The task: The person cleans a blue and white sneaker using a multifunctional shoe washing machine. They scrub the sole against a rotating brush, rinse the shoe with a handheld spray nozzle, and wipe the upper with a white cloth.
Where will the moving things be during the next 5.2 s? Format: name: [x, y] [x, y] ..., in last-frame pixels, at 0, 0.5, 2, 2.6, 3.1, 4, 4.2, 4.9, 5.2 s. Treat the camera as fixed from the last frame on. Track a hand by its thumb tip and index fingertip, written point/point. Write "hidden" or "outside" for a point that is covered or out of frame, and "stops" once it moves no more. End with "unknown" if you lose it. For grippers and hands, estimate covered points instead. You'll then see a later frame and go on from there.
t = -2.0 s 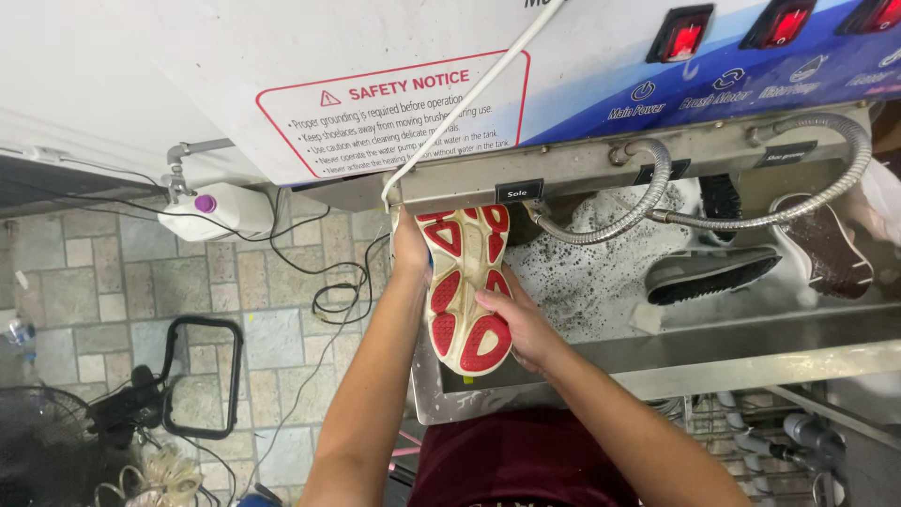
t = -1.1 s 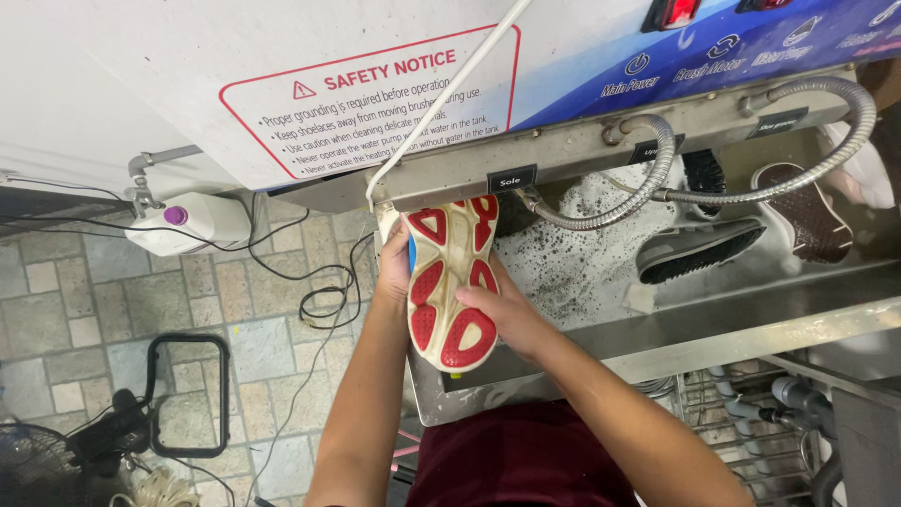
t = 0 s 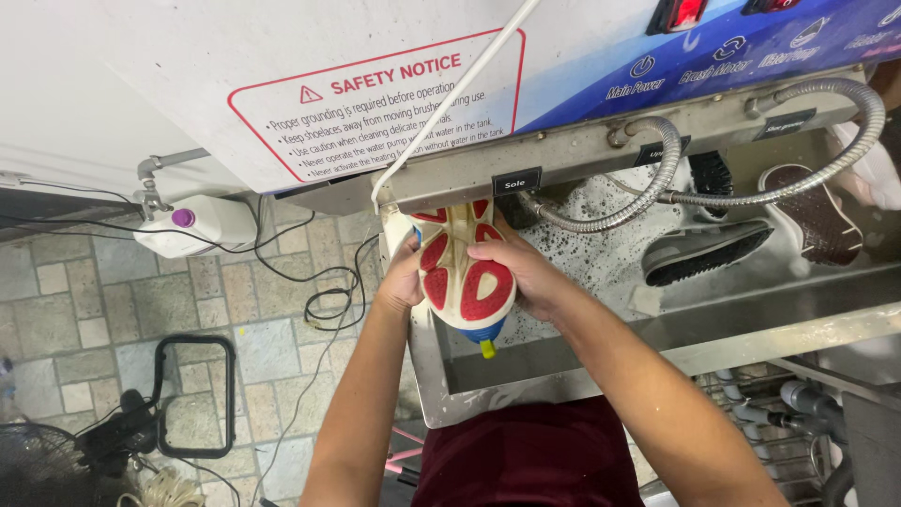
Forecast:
blue and white sneaker with red tread: [465, 256] [473, 257] [535, 289] [506, 283] [505, 282] [503, 296] [486, 301] [457, 242] [454, 243]
left hand: [436, 245]/[448, 225] [439, 251]/[453, 223] [503, 293]/[501, 262] [470, 227]/[466, 212] [470, 232]/[463, 217] [442, 339]/[429, 302] [431, 336]/[425, 315] [430, 270]/[426, 258] [425, 275]/[418, 261]
right hand: [473, 248]/[466, 205] [489, 242]/[479, 201] [580, 332]/[580, 283] [535, 298]/[526, 273] [539, 303]/[533, 272] [582, 284]/[570, 244] [563, 264]/[543, 240] [511, 195]/[478, 197] [503, 186]/[475, 189]

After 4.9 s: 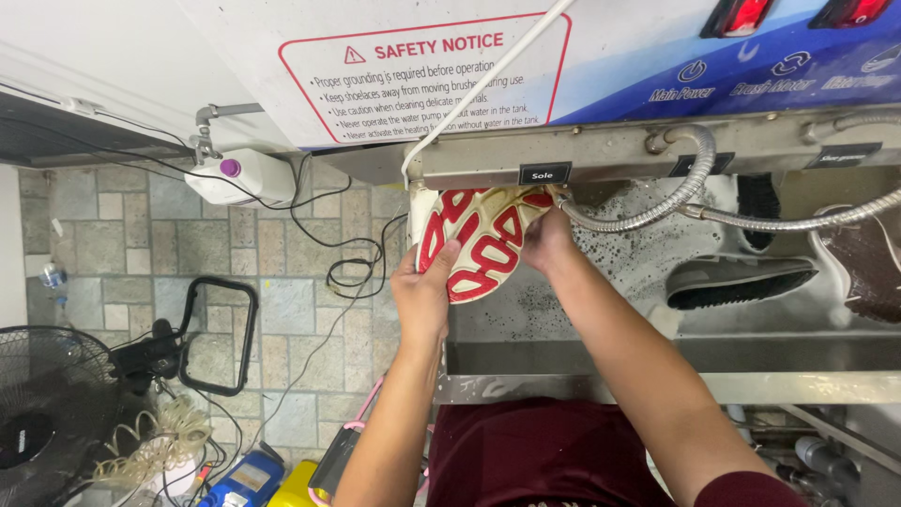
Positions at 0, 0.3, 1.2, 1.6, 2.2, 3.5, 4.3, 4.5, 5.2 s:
blue and white sneaker with red tread: [481, 225] [478, 227] [476, 239] [493, 267] [476, 262] [484, 274] [483, 270] [483, 269] [511, 275]
left hand: [452, 247]/[449, 235] [446, 251]/[441, 237] [443, 275]/[439, 259] [466, 324]/[460, 301] [460, 327]/[451, 299] [436, 234]/[448, 180] [440, 224]/[445, 175] [440, 226]/[447, 176] [469, 248]/[468, 196]
right hand: [544, 187]/[509, 185] [537, 178]/[508, 177] [543, 181]/[520, 179] [549, 220]/[525, 196] [529, 213]/[504, 201] [492, 252]/[482, 234] [488, 265]/[485, 231] [490, 268]/[488, 232] [525, 305]/[530, 237]

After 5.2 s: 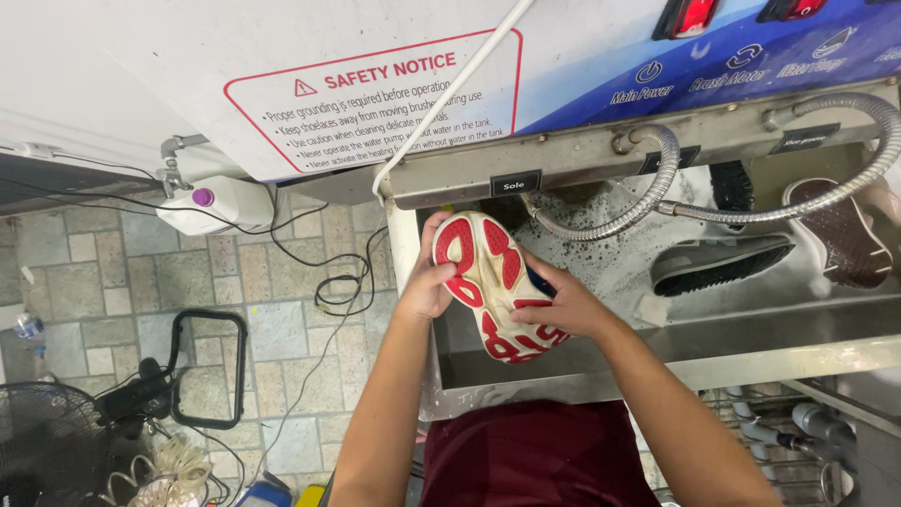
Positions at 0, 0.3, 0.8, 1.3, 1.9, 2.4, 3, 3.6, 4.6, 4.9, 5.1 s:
blue and white sneaker with red tread: [498, 289] [497, 287] [494, 270] [486, 256] [489, 256] [486, 251] [489, 264] [497, 295] [488, 232] stops
left hand: [453, 266]/[448, 212] [433, 220]/[441, 201] [433, 227]/[447, 196] [418, 225]/[453, 200] [423, 229]/[462, 205] [431, 229]/[457, 198] [430, 241]/[432, 190] [420, 268]/[435, 208] [441, 173]/[488, 164] [440, 163]/[488, 151] [445, 156]/[496, 144]
right hand: [515, 317]/[515, 248] [528, 321]/[524, 270] [517, 277]/[511, 248] [495, 238]/[482, 235] [498, 241]/[491, 229] [496, 230]/[484, 221] [500, 263]/[499, 233] [524, 330]/[517, 275] [516, 214]/[495, 205] [518, 209]/[502, 195] [523, 221]/[507, 196]

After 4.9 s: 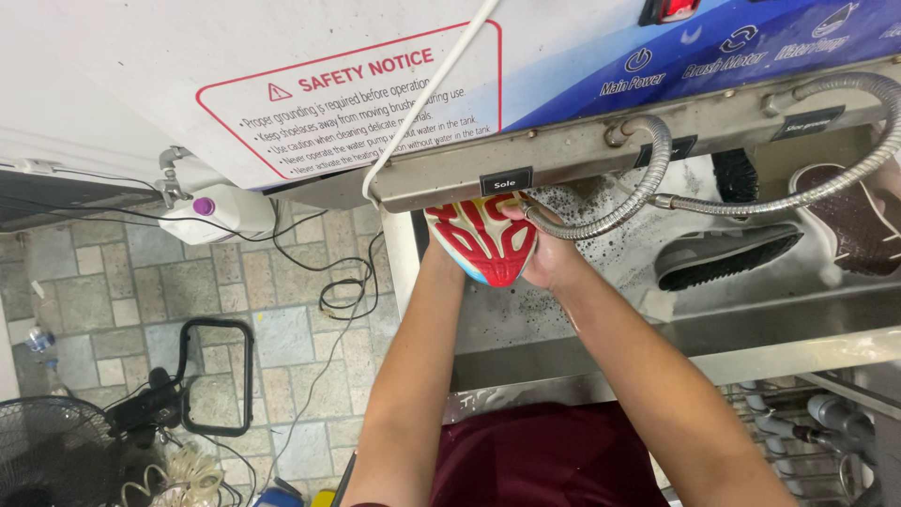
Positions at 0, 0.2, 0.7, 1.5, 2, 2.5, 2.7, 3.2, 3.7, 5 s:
blue and white sneaker with red tread: [480, 230] [483, 235] [490, 223] [508, 269] [561, 295] [550, 347] [533, 326] [473, 254] [451, 254] [488, 249]
left hand: [427, 169]/[475, 154] [431, 162]/[482, 146] [437, 154]/[491, 135] [427, 214]/[477, 189] [527, 289]/[496, 239] [548, 349]/[534, 275] [543, 334]/[480, 289] [471, 325]/[378, 275] [453, 303]/[368, 258] [484, 305]/[395, 243]
right hand: [508, 212]/[492, 198] [514, 224]/[497, 199] [523, 200]/[498, 193] [560, 289]/[535, 242] [628, 349]/[597, 274] [595, 269]/[566, 233] [570, 233]/[537, 235] [548, 176]/[518, 184] [517, 175]/[483, 187] [574, 180]/[540, 185]

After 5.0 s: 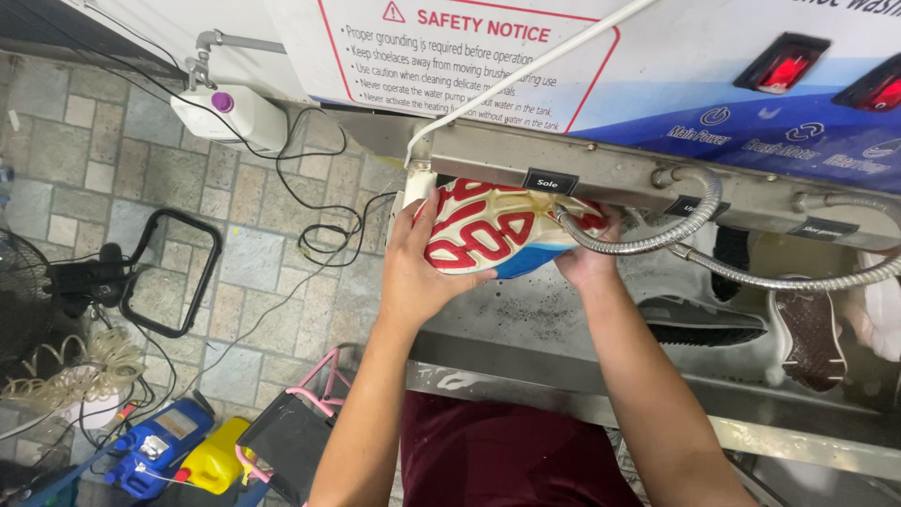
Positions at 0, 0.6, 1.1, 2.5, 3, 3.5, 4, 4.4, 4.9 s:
blue and white sneaker with red tread: [507, 231] [465, 248] [503, 253] [572, 301] [517, 263] [504, 260] [488, 274] [504, 255] [474, 221]
left hand: [491, 278]/[429, 188] [407, 289]/[364, 222] [417, 260]/[418, 237] [501, 316]/[498, 307] [476, 288]/[479, 292] [466, 281]/[463, 278] [425, 275]/[426, 267] [461, 251]/[459, 252] [458, 201]/[464, 197]
right hand: [605, 197]/[570, 191] [576, 213]/[546, 196] [604, 240]/[580, 212] [653, 284]/[643, 220] [557, 209]/[541, 185] [550, 211]/[536, 185] [576, 236]/[556, 210] [535, 288]/[522, 256] [504, 217]/[495, 202]

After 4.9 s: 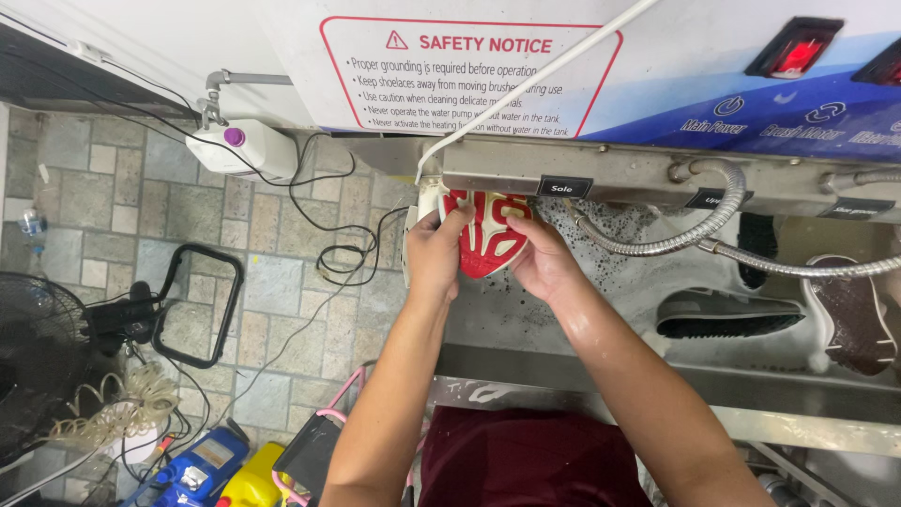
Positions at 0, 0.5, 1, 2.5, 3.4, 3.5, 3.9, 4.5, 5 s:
blue and white sneaker with red tread: [483, 225] [480, 220] [480, 220] [489, 207] [490, 211] [488, 223] [492, 231] [496, 256] [496, 257]
left hand: [465, 207]/[471, 202] [458, 214]/[464, 200] [461, 211]/[465, 198] [475, 203]/[476, 184] [454, 204]/[464, 197] [454, 216]/[464, 210] [477, 226]/[476, 212] [490, 302]/[482, 256] [488, 297]/[480, 253]
right hand: [513, 218]/[502, 204] [507, 227]/[495, 204] [507, 217]/[500, 195] [518, 192]/[513, 183] [517, 203]/[510, 192] [517, 223]/[502, 207] [522, 241]/[504, 219] [532, 295]/[512, 265] [533, 293]/[513, 263]

